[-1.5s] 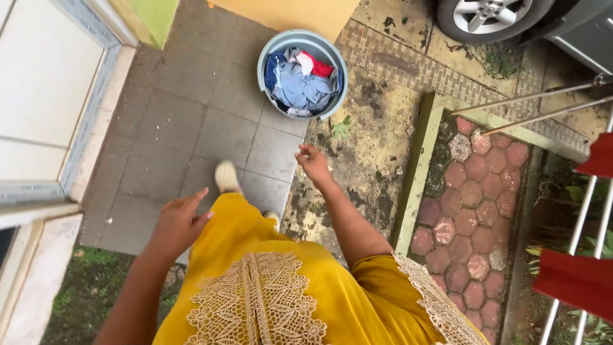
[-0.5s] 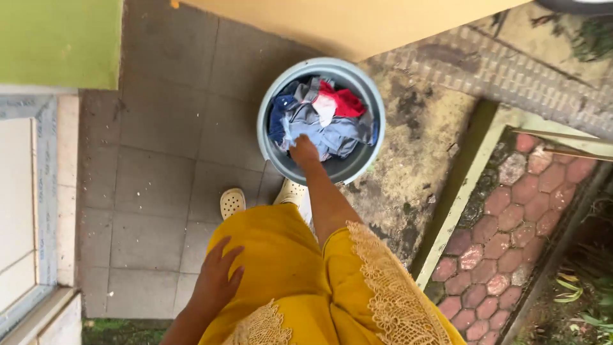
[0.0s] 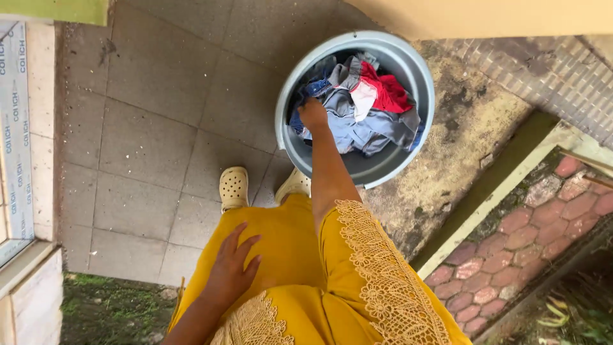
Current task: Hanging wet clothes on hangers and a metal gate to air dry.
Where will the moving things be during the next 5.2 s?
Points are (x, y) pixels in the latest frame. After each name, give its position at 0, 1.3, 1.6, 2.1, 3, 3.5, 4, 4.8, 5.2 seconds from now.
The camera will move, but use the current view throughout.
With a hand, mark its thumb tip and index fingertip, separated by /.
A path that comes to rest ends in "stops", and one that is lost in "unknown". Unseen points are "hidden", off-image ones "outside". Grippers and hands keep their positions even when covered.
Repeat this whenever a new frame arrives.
blue denim jeans: (340, 125) outside hidden hidden outside outside outside outside outside
left hand: (259, 259)/(258, 236) (306, 338)/(308, 318) unknown
right hand: (297, 114)/(304, 113) outside outside outside outside outside outside outside outside

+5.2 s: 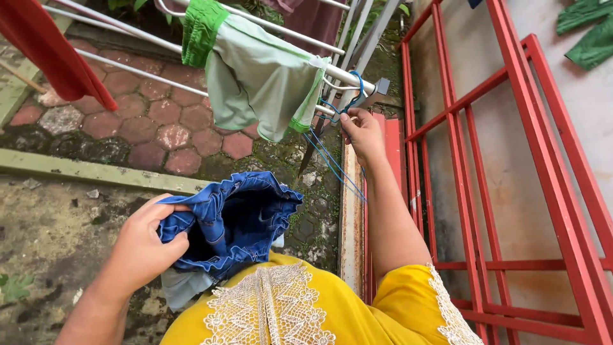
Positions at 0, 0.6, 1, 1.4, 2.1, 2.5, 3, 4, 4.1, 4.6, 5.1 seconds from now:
blue denim jeans: (233, 228) (255, 229) (245, 215) (221, 214) (123, 237) (28, 267) outside outside outside outside outside
light blue wire hanger: (340, 144) (344, 148) (367, 166) (313, 230) (185, 286) (142, 280) (104, 327) (26, 203) (18, 207) outside outside
left hand: (184, 236)/(189, 211) (217, 237)/(219, 213) (199, 224)/(199, 201) (187, 206)/(172, 193) (71, 224)/(58, 200) outside outside outside outside outside outside
right hand: (342, 116)/(344, 112) (342, 125)/(348, 124) (363, 153)/(363, 154) (340, 189)/(340, 203) (167, 240)/(186, 243) (121, 232)/(148, 238) (71, 276)/(103, 274) (2, 226)/(10, 198) outside/(3, 202) outside outside

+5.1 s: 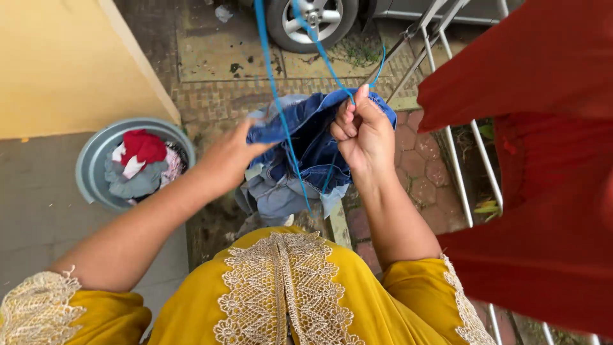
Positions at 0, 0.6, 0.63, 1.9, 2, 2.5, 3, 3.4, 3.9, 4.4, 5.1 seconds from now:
blue denim jeans: (306, 149) outside outside outside outside outside outside outside outside outside outside
light blue wire hanger: (321, 96) outside outside outside outside outside outside outside outside outside outside
left hand: (239, 161)/(270, 142) outside outside outside outside outside outside outside outside outside outside
right hand: (367, 87)/(354, 109) outside outside outside outside outside outside outside outside outside outside

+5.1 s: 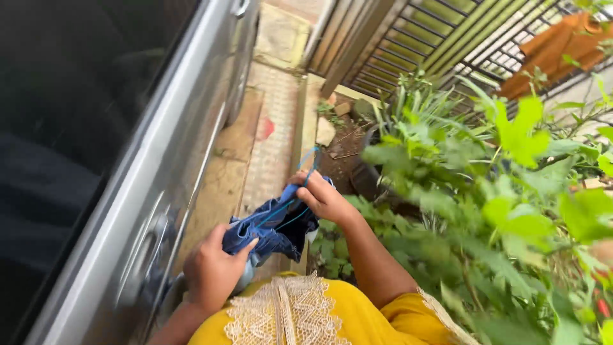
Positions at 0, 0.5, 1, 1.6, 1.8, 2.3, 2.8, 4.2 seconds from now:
blue denim jeans: (273, 230) (317, 100) (362, 11) outside outside outside outside outside
light blue wire hanger: (289, 201) (332, 84) outside outside outside outside hidden outside
left hand: (254, 239)/(233, 232) (303, 97)/(287, 90) (324, 27)/(318, 1) outside outside outside outside outside
right hand: (299, 192)/(293, 184) (335, 79)/(333, 77) outside outside outside outside unknown

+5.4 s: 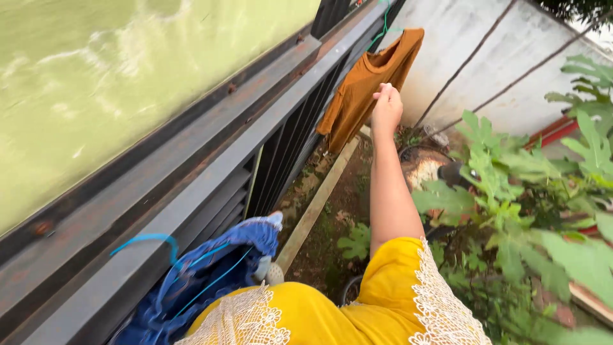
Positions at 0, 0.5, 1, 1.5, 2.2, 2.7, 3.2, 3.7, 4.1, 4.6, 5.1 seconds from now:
blue denim jeans: (201, 283) (201, 283) (201, 283) (201, 283) (201, 283) (201, 283) (212, 288) (192, 324) (190, 323) (244, 253) (261, 242)
light blue wire hanger: (192, 268) (192, 268) (192, 268) (192, 268) (192, 268) (192, 268) (192, 268) (161, 297) (179, 275) (259, 209) (260, 211)
orange shirt on green hanger: (366, 86) (365, 88) (367, 90) (344, 137) (335, 139) (333, 126) (346, 127) stops
right hand: (387, 85)/(379, 85) (382, 33)/(387, 29) (384, 22)/(389, 34) (358, 54)/(364, 67) (351, 65)/(355, 78) (355, 76)/(357, 75) (278, 251)/(243, 238) (180, 322)/(163, 286) (171, 284)/(191, 272) (247, 201)/(261, 201) (251, 204)/(273, 200)

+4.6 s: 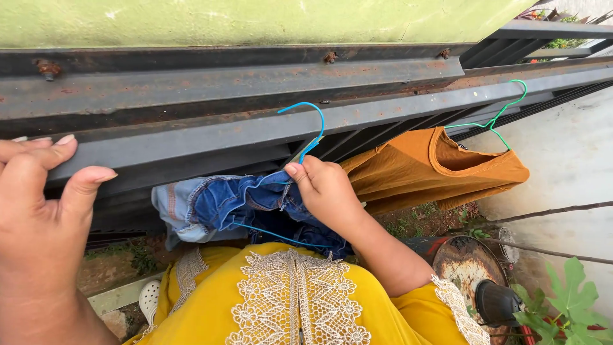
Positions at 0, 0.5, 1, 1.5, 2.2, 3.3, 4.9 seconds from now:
blue denim jeans: (249, 211) (272, 212) (233, 207) (221, 211) (209, 206) (232, 201) (237, 256)
light blue wire hanger: (292, 182) (293, 186) (294, 169) (283, 170) (267, 163) (271, 177) hidden
left hand: (104, 191)/(64, 170) (93, 199)/(57, 175) (70, 177)/(30, 129) (52, 163)/(23, 122) (54, 188)/(32, 127) (40, 183)/(32, 129) unknown
right hand: (287, 168)/(299, 177) (290, 173)/(311, 184) (281, 153)/(288, 171) (272, 141)/(285, 171) (238, 173)/(259, 162) (156, 227)/(187, 235) outside

